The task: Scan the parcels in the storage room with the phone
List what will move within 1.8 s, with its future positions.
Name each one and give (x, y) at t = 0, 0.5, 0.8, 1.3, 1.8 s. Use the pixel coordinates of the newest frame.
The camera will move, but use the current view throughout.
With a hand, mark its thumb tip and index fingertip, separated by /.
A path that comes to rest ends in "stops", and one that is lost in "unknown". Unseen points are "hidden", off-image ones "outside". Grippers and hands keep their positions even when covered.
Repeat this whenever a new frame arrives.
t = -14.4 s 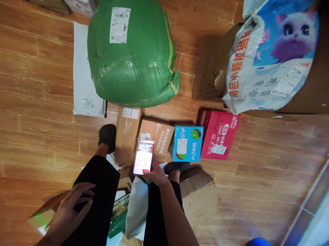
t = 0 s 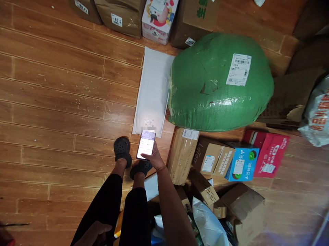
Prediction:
smartphone with lit screen: (146, 145) (146, 145) (145, 146) (146, 148) (138, 155)
right hand: (140, 154)/(148, 142) (140, 155)/(148, 142) (142, 156)/(148, 142) (142, 160)/(148, 143) (135, 167)/(141, 151)

